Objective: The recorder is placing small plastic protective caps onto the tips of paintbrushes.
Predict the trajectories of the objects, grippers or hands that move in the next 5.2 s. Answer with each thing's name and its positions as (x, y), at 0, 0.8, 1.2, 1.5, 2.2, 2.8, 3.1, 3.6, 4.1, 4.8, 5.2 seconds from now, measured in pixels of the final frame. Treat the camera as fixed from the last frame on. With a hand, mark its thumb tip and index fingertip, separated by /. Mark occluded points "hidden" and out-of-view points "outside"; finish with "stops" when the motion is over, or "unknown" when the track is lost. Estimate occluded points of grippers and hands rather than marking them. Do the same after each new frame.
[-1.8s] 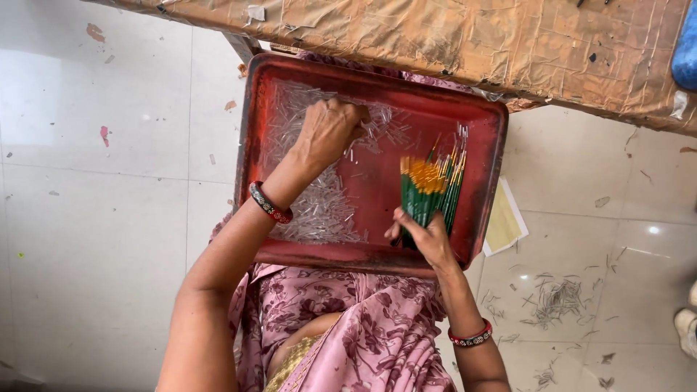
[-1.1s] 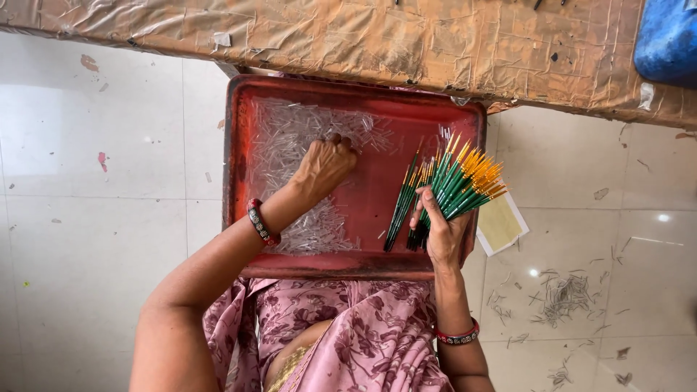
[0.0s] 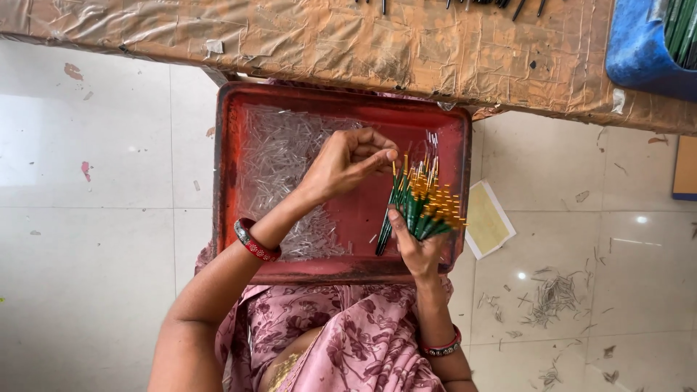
bunch of green paintbrushes: (425, 212) (442, 212) (423, 214) (432, 200) (438, 218) (440, 198) (437, 206) (427, 214) (427, 195) (418, 195) (435, 193)
green paintbrush: hidden hidden hidden hidden (404, 208) (379, 193) (373, 212) hidden hidden hidden hidden
left hand: (391, 154)/(393, 152) (383, 143)/(395, 142) (387, 154)/(388, 154) (373, 171)/(375, 152) (380, 147)/(394, 146) (374, 171)/(373, 149) (382, 156)/(394, 151) (386, 166)/(385, 169) (386, 219)/(376, 184) (339, 138)/(346, 134) (356, 138)/(360, 134)
right hand: (395, 211)/(393, 214) (401, 218)/(407, 210) (392, 213)/(395, 209) (407, 197)/(405, 198) (401, 222)/(407, 213) (411, 194)/(414, 185) (402, 208)/(406, 201) (393, 213)/(398, 206) (406, 195)/(410, 189) (396, 203)/(398, 189) (410, 196)/(406, 191)

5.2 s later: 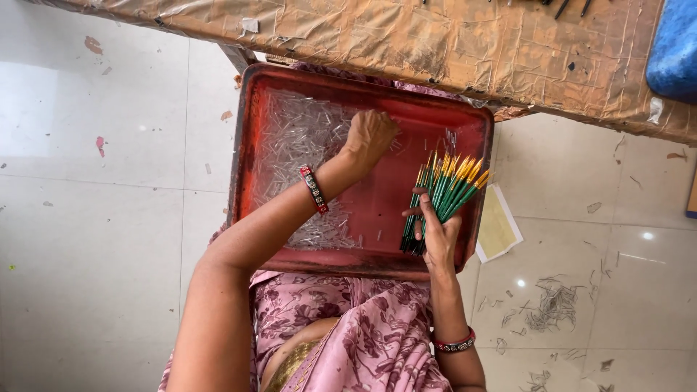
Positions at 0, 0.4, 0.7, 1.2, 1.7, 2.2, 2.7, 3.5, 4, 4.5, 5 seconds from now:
bunch of green paintbrushes: (450, 196) (472, 197) (460, 198) (456, 216) (443, 202) (456, 210) (426, 205) (451, 212) (445, 206) (442, 192) (435, 204)
green paintbrush: hidden hidden hidden (419, 200) (394, 202) hidden hidden hidden hidden hidden hidden
left hand: (373, 134)/(377, 130) (360, 130)/(362, 132) (390, 157)/(392, 148) (408, 142)/(421, 143) (394, 160)/(394, 144) (405, 145)/(418, 146) (404, 155)/(401, 150) (405, 145)/(418, 144) (409, 160)/(404, 164) (313, 116)/(320, 115) (338, 135)/(339, 126)
right hand: (425, 197)/(420, 191) (445, 191)/(437, 187) (428, 196)/(422, 193) (414, 215)/(423, 209) (423, 192)/(424, 188) (416, 210)/(423, 206) (404, 198)/(408, 195) (410, 211)/(413, 205) (411, 207)/(412, 197) (429, 190)/(439, 179) (411, 210)/(407, 213)

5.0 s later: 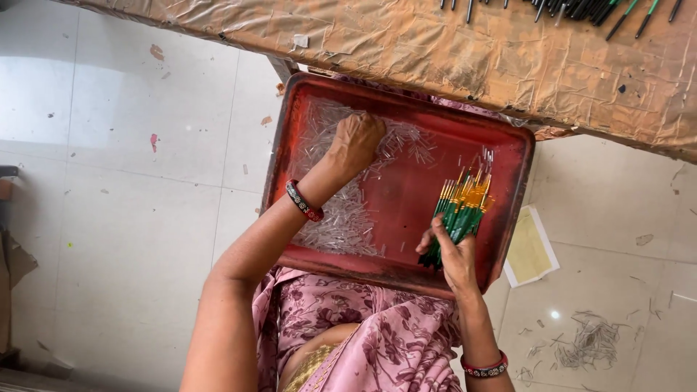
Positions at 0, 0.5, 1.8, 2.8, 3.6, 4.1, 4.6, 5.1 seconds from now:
bunch of green paintbrushes: (462, 218) (453, 211) (481, 231) (471, 221) (479, 235) (466, 222) (483, 233) (478, 231)
green paintbrush: hidden hidden hidden (421, 202) (415, 216) hidden hidden hidden
green paintbrush: hidden hidden hidden hidden (447, 219) (411, 219) hidden hidden
left hand: (370, 144)/(371, 135) (376, 145)/(376, 149) (444, 191)/(446, 193) (419, 174)/(423, 155) (445, 175)/(450, 175) (414, 178)/(426, 148) (441, 175)/(451, 170) (442, 178)/(444, 179)
right hand: (437, 222)/(432, 224) (431, 220)/(423, 230) (442, 221)/(440, 220) (449, 211)/(454, 206) (435, 227)/(443, 229) (448, 214)/(444, 215) (443, 228)/(444, 224) (440, 226)/(441, 221)

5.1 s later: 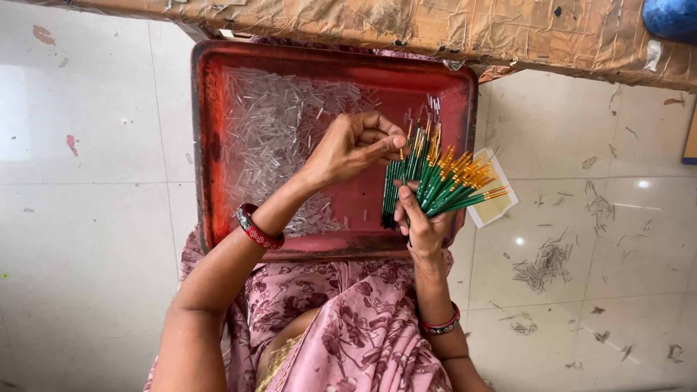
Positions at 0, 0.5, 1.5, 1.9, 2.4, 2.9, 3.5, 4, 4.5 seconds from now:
bunch of green paintbrushes: (444, 189) (444, 174) (425, 166) (421, 170) (387, 186) (448, 167) (448, 193) (423, 178) (444, 189)
green paintbrush: hidden hidden hidden hidden hidden hidden (406, 173) (379, 169) hidden
left hand: (398, 140)/(402, 140) (385, 147)/(382, 136) (347, 123)/(340, 119) (301, 162)/(288, 156) (310, 139)/(313, 142) (375, 135)/(375, 129) (389, 108)/(401, 107) (382, 126)/(385, 107) (395, 119)/(409, 120)
right hand: (406, 190)/(407, 185) (419, 173)/(427, 160) (423, 166)/(430, 158) (401, 170)/(396, 179) (376, 193)/(368, 188) (421, 169)/(411, 159) (407, 196)/(409, 193) (408, 176)/(411, 171) (407, 189)/(415, 187)

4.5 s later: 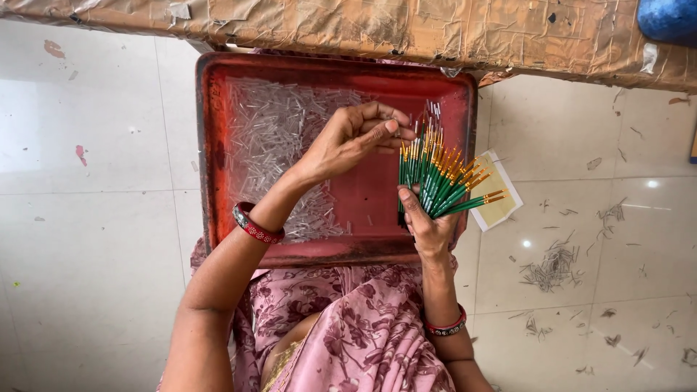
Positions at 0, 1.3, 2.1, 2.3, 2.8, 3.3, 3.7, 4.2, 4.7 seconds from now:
bunch of green paintbrushes: (442, 192) (448, 194) (446, 176) (443, 185) (443, 189) (445, 177) (442, 189) (416, 183) (438, 184)
green paintbrush: hidden hidden hidden hidden hidden hidden (406, 181) (387, 177) hidden
left hand: (390, 123)/(405, 124) (385, 119)/(400, 118) (381, 144)/(387, 134) (384, 132)/(399, 130) (390, 133)/(399, 136) (378, 148)/(376, 139) (385, 131)/(398, 128) (380, 135)/(381, 124) (384, 136)/(393, 131)
right hand: (406, 192)/(414, 190) (411, 194)/(411, 191) (420, 175)/(424, 161) (405, 190)/(406, 183) (406, 194)/(413, 187) (417, 174)/(416, 166) (406, 195)/(412, 188) (395, 178)/(399, 170) (401, 190)/(399, 181)

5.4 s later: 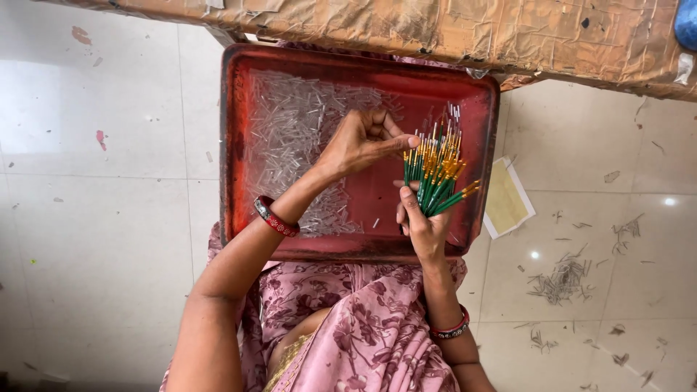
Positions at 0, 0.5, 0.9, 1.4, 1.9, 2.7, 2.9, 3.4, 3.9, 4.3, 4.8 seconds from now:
bunch of green paintbrushes: (436, 191) (454, 182) (417, 192) (448, 174) (457, 194) (458, 194) (433, 186) (457, 187) (434, 185) (446, 173) (449, 187)
left hand: (410, 140)/(398, 144) (334, 108)/(334, 97) (352, 117)/(350, 116) (389, 146)/(395, 129) (406, 123)/(415, 115) (408, 136)/(416, 130) (396, 130)/(403, 117) (404, 135)/(414, 130) (407, 136)/(410, 130) (397, 147)/(398, 139) (408, 134)/(419, 131)
right hand: (407, 189)/(401, 186) (434, 183)/(421, 186) (395, 201)/(384, 216) (424, 175)/(414, 171) (417, 197)/(419, 195) (420, 193)/(419, 190) (411, 181)/(413, 175) (420, 188)/(414, 187) (415, 184)/(409, 182) (423, 179)/(413, 170) (414, 194)/(417, 190)

